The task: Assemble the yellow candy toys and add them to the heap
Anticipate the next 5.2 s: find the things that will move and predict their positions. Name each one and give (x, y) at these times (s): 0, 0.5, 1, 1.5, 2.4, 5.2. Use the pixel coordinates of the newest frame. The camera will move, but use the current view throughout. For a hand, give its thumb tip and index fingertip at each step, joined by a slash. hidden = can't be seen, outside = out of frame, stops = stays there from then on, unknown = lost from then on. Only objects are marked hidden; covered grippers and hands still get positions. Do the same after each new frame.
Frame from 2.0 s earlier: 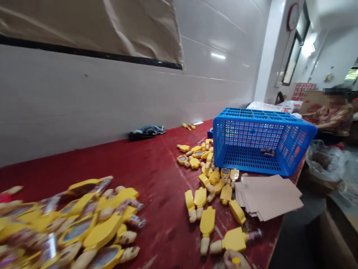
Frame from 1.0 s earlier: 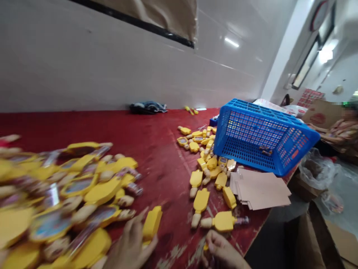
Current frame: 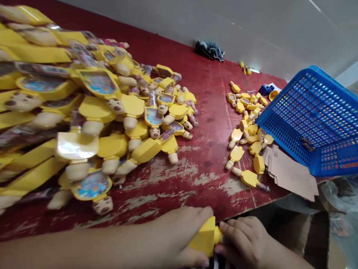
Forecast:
yellow toy body with bear handle: (204, 237) (214, 216) (206, 209) (199, 214) (203, 206) hidden
clear candy tube with yellow cap: (219, 235) (222, 227) (225, 220) (227, 215) (230, 207) hidden
left hand: (201, 265)/(203, 237) (207, 212)/(211, 212) (203, 219)/(205, 204) (201, 219)/(198, 220) (201, 211)/(199, 208) (231, 154)/(242, 145)
right hand: (219, 253)/(218, 228) (219, 214)/(215, 221) (219, 214)/(221, 218) (218, 226)/(224, 220) (223, 213)/(224, 213) (297, 154)/(294, 153)

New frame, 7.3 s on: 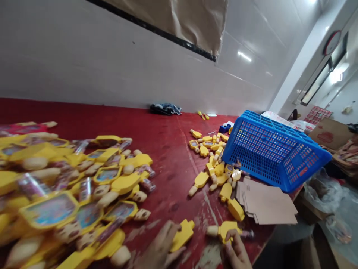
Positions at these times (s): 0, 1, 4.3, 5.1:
yellow toy body with bear handle: (182, 235) outside hidden hidden
clear candy tube with yellow cap: hidden hidden (241, 168) (215, 208)
left hand: (180, 243)/(184, 230) outside unknown

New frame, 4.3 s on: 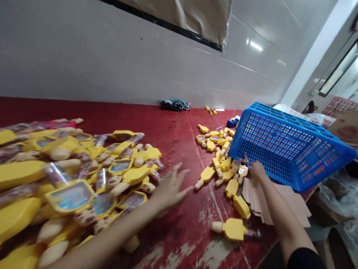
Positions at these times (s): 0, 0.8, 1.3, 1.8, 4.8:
clear candy tube with yellow cap: (248, 164) (217, 207) (208, 254) outside hidden
right hand: (249, 168)/(249, 166) (217, 202)/(220, 198) (224, 199)/(220, 198) (213, 216)/(220, 239) (239, 159)/(239, 156)

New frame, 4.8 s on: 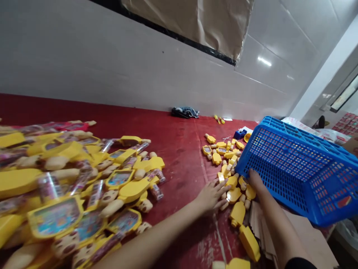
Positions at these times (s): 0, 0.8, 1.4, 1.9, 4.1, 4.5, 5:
yellow toy body with bear handle: (223, 187) (187, 242) outside outside outside outside outside
clear candy tube with yellow cap: hidden (218, 205) outside outside hidden outside outside
yellow toy body with bear handle: hidden hidden hidden hidden (229, 202) outside outside
clear candy tube with yellow cap: hidden (220, 215) hidden outside hidden outside outside
left hand: (225, 202)/(230, 188) (183, 253)/(188, 232) outside outside outside unknown
right hand: (248, 177)/(248, 173) (213, 205)/(221, 198) outside outside (234, 220)/(233, 216) outside outside

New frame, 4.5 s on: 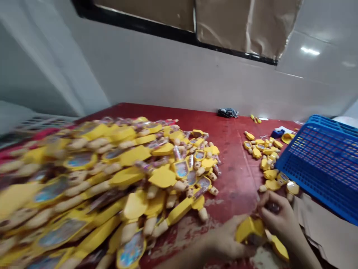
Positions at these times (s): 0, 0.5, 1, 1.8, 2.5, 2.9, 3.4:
yellow toy body with bear handle: (249, 230) (252, 266) (243, 262) outside outside outside outside
clear candy tube with yellow cap: (271, 208) (275, 234) (267, 243) outside outside outside outside
left hand: (265, 264)/(264, 235) (261, 241)/(265, 242) (260, 257)/(252, 247) unknown
right hand: (262, 212)/(263, 212) (281, 209)/(287, 212) (272, 222)/(279, 222) outside/(260, 264) outside outside outside

